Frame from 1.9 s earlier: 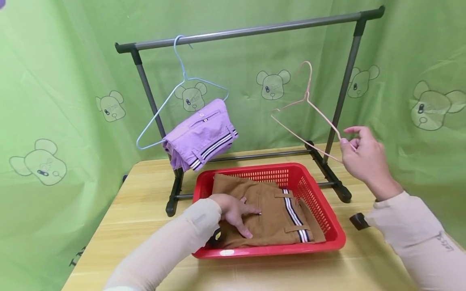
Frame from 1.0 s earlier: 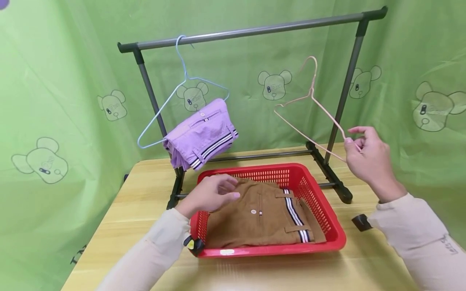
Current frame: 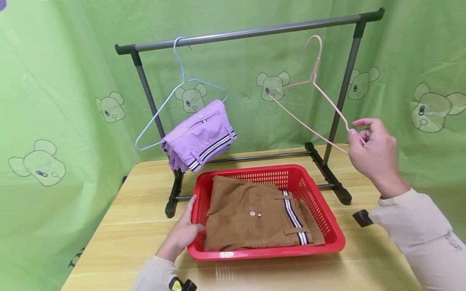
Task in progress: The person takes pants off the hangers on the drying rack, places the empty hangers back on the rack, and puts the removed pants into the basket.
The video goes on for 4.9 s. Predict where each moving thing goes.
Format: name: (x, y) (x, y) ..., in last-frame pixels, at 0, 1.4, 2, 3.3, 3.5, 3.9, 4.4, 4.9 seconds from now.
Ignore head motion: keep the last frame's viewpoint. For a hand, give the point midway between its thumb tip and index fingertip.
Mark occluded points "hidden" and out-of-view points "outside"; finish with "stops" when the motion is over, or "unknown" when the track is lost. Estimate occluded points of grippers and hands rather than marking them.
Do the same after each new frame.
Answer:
pink wire hanger: (313, 103) (313, 81) (306, 89) (311, 92) stops
left hand: (213, 209) (212, 209) (212, 210) (211, 209) (212, 209) (212, 208) (211, 208) (201, 197)
right hand: (361, 127) (356, 103) (351, 109) (354, 142) (354, 150) (352, 165) (330, 179) (319, 185)

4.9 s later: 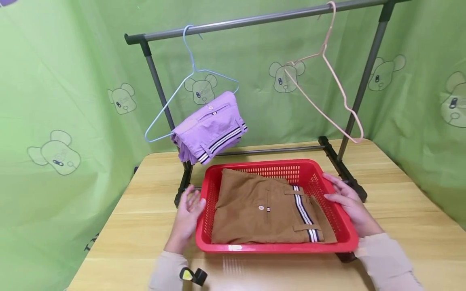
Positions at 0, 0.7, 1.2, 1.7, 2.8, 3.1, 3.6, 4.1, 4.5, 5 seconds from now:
blue wire hanger: (193, 95) (193, 95) (193, 96) (194, 96) (193, 94) (193, 95) (192, 91) (193, 88) (192, 85) (193, 83)
folded purple pants: (210, 129) (210, 129) (210, 129) (210, 129) (210, 127) (210, 128) (210, 124) (211, 122) (211, 120) (212, 118)
left hand: (210, 190) (151, 130) (177, 123) (179, 122) (180, 116) (180, 115) (178, 113) (177, 110) (176, 107) (175, 105)

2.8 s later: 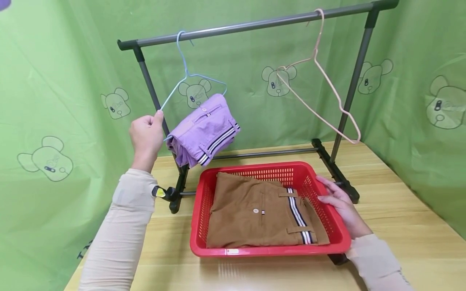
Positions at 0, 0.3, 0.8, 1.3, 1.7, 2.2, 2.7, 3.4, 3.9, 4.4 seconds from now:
blue wire hanger: (186, 99) (186, 99) (185, 96) (186, 93) (185, 90) (186, 88) (190, 86) (197, 94) (197, 102) (197, 103)
folded purple pants: (204, 131) (204, 132) (203, 128) (204, 126) (204, 124) (206, 122) (210, 123) (213, 131) (212, 139) (211, 140)
left hand: (173, 120) (173, 119) (171, 117) (170, 114) (169, 111) (168, 109) (168, 110) (171, 117) (170, 123) (170, 125)

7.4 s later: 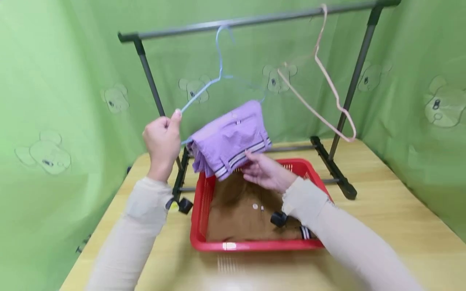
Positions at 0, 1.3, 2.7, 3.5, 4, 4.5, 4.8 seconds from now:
blue wire hanger: (219, 103) (228, 98) (226, 107) (227, 110) (230, 113) (227, 113) (226, 114)
folded purple pants: (229, 140) (239, 138) (241, 140) (242, 137) (243, 134) stops
left hand: (192, 123) (199, 121) (201, 131) (205, 136) stops
right hand: (258, 156) (259, 138) (262, 130) (264, 123) (264, 121) stops

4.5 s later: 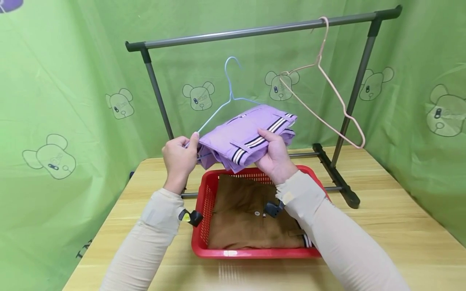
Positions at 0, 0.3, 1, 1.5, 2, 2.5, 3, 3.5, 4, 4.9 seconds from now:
blue wire hanger: (231, 119) (229, 120) (227, 121) (225, 122) (222, 125) (215, 126) (212, 125) (208, 122) (207, 118) (203, 119)
folded purple pants: (247, 138) (246, 138) (247, 137) (248, 136) (249, 133) (253, 133) (255, 139) (251, 145) (245, 155) (238, 162)
left hand: (209, 143) (207, 143) (205, 144) (205, 144) (205, 145) (200, 146) (197, 144) (195, 141) (194, 137) (188, 139)
right hand: (268, 126) (270, 126) (270, 124) (270, 123) (271, 120) (278, 120) (279, 124) (275, 131) (270, 140) (264, 147)

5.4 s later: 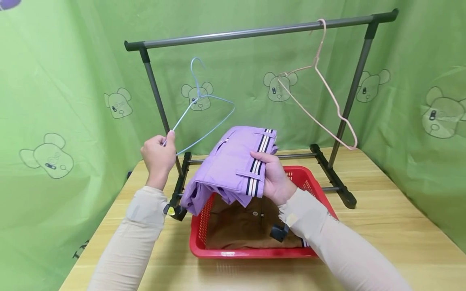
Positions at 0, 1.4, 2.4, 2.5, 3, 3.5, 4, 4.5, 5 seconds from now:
blue wire hanger: (199, 119) (205, 119) stops
folded purple pants: (232, 167) (247, 186) (256, 197) (257, 197) (257, 198) (256, 197) (256, 197) (255, 198) (253, 200)
right hand: (258, 149) (279, 171) (293, 187) (293, 187) (298, 182) (280, 173) (269, 173) (262, 208) (263, 213)

